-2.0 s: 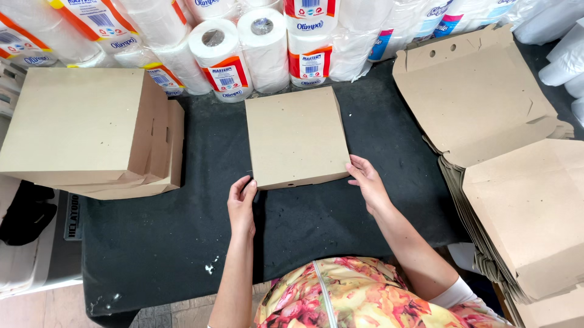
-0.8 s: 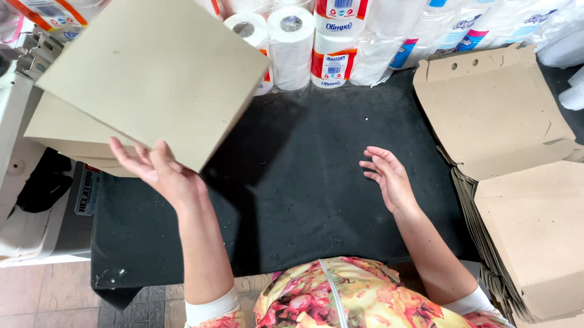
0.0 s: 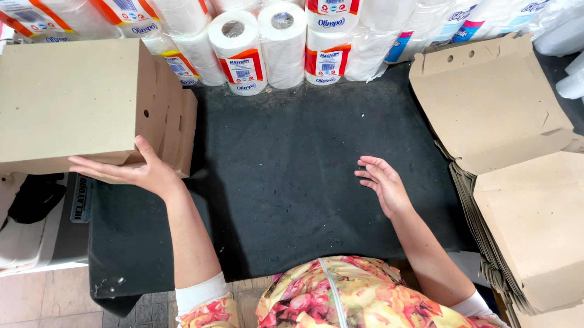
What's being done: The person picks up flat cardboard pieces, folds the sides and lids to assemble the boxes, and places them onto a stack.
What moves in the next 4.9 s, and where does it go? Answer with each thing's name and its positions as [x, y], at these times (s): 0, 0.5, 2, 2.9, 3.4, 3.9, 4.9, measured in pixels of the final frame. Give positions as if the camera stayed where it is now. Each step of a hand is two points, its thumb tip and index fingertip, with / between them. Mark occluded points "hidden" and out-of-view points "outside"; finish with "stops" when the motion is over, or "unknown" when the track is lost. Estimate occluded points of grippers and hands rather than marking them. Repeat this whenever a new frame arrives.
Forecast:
closed brown cardboard box: [73, 100] [70, 88] [87, 90] stops
foldable brown cardboard box blank: [516, 162] [516, 162] [463, 175] [446, 183] [423, 126] [322, 104] [314, 101]
left hand: [135, 135]/[74, 162] [123, 122]/[64, 151] [291, 163]/[288, 148] [301, 168]/[311, 148] [303, 195]/[307, 175] [327, 219]/[326, 189] [327, 190]/[312, 192]
right hand: [368, 166]/[362, 159] [368, 167]/[362, 160] [408, 187]/[397, 180] [566, 234]/outside outside [388, 18]/[393, 23] [360, 77]/[362, 65]

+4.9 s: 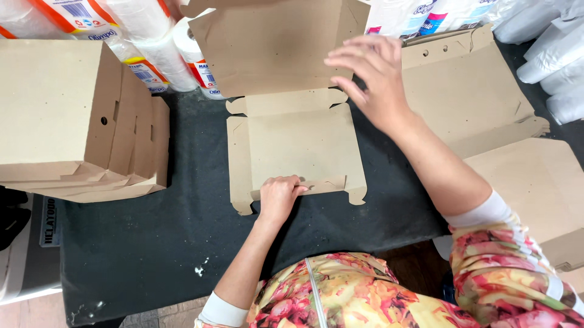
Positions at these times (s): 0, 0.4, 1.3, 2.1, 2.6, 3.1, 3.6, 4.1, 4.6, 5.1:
foldable brown cardboard box blank: [288, 100] [286, 97] [282, 94] [280, 93] [277, 89] [276, 92] [277, 91] [279, 90] [289, 112] [316, 124]
left hand: [309, 188]/[294, 191] [303, 191]/[308, 181] [307, 181]/[311, 181] [310, 180]/[315, 178] [253, 202]/[263, 191] [243, 192]/[241, 193] [263, 183]/[260, 186] [296, 188]/[288, 168] [293, 219]/[280, 217] [294, 214]/[307, 177]
right hand: [330, 73]/[331, 62] [383, 183]/[366, 182] [359, 170]/[355, 170] [333, 172]/[334, 170] [339, 170]/[343, 153] [323, 176]/[328, 167] [329, 172]/[330, 172] [338, 169]/[331, 169] [364, 110]/[376, 95] [399, 132]/[399, 130]

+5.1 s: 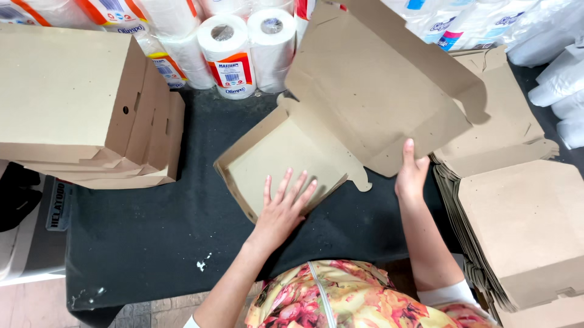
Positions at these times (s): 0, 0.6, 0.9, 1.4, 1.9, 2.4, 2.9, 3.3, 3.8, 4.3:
foldable brown cardboard box blank: [328, 132] [364, 129] [355, 131] [345, 132] [341, 130] [338, 131] [332, 131] [314, 143] [284, 151] [288, 144]
left hand: [301, 219]/[317, 182] [305, 192]/[317, 172] [302, 201]/[315, 184] [301, 191]/[305, 169] [301, 193]/[305, 170] [300, 194]/[304, 170] [300, 193]/[304, 171] [259, 192]/[270, 186] [255, 207]/[259, 201] [317, 202]/[327, 184]
right hand: [410, 146]/[409, 144] [420, 177]/[417, 173] [418, 174]/[415, 167] [355, 185]/[358, 172] [341, 170]/[342, 174] [338, 170]/[340, 178] [325, 168]/[326, 181] [336, 184]/[333, 187] [382, 185]/[388, 169] [402, 191]/[420, 160]

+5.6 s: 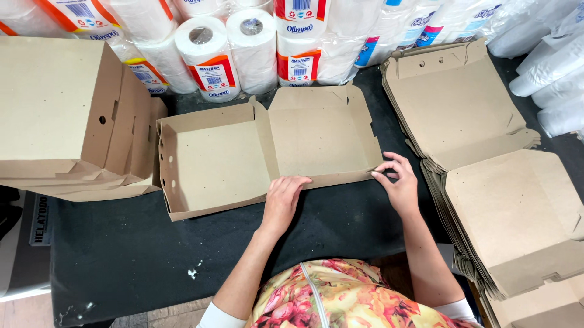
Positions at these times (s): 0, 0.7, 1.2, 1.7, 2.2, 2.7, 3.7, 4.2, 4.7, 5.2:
foldable brown cardboard box blank: [273, 146] [295, 150] [286, 156] [252, 99] [235, 112] [260, 137] [259, 137] [266, 135] [300, 139] [304, 138]
left hand: [301, 187]/[311, 181] [298, 141]/[300, 140] [276, 69]/[286, 71] [121, 55]/[173, 32] [116, 164]/[153, 115] [190, 218]/[203, 183] [271, 179]/[267, 180] [276, 174]/[275, 175] [295, 213]/[292, 182] [268, 209]/[278, 183]
right hand: [373, 174]/[378, 170] [401, 169]/[414, 147] [390, 158]/[404, 121] [386, 155]/[388, 144] [286, 207]/[280, 199] [326, 170]/[324, 168] [325, 171]/[322, 169] [324, 174]/[321, 171] [366, 172]/[363, 170] [302, 212]/[290, 211]

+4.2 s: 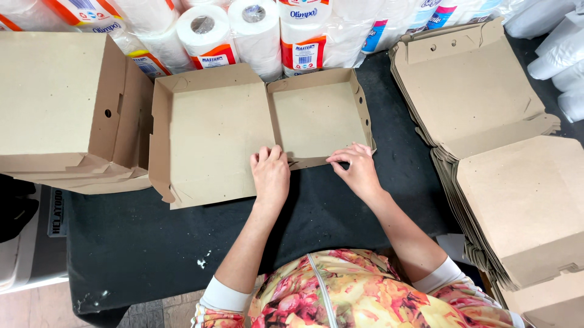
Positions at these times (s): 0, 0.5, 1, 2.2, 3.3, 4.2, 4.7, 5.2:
foldable brown cardboard box blank: [272, 126] [306, 129] [311, 128] [310, 124] [310, 124] [310, 125] [311, 125] [309, 131]
left hand: [282, 165]/[282, 166] [302, 204]/[299, 172] [275, 200]/[284, 174] [214, 189]/[213, 186] [219, 188]/[207, 192] [230, 183]/[224, 185] [230, 183]/[224, 186] [211, 167]/[204, 163]
right hand: [331, 164]/[329, 161] [374, 162]/[372, 160] [309, 203]/[298, 202] [304, 172]/[294, 169] [305, 174]/[297, 172] [302, 174]/[295, 173] [304, 174]/[296, 173] [304, 180]/[296, 182]

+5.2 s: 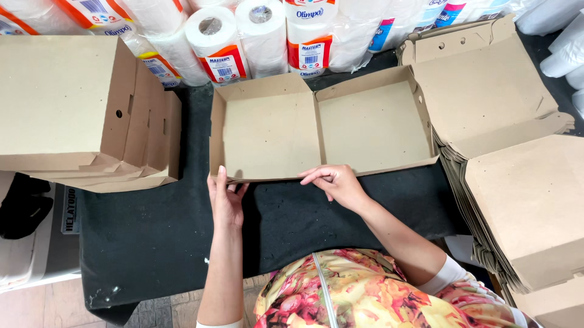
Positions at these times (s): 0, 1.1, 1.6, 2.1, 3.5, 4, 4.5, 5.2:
foldable brown cardboard box blank: [318, 130] [324, 130] [299, 136] [300, 136] [301, 133] [295, 120] [300, 135] [300, 140]
left hand: [221, 167]/[214, 163] [290, 140]/[272, 87] [255, 180]/[233, 158] [230, 166]/[232, 156] [243, 167]/[240, 138] [224, 104]/[215, 73] [249, 177]/[255, 162] [259, 187]/[267, 175]
right hand: [313, 179]/[304, 182] [393, 144]/[389, 135] [366, 152]/[358, 144] [377, 135]/[359, 133] [356, 154]/[363, 118] [355, 105]/[367, 57] [359, 160]/[351, 150] [357, 168]/[347, 161]

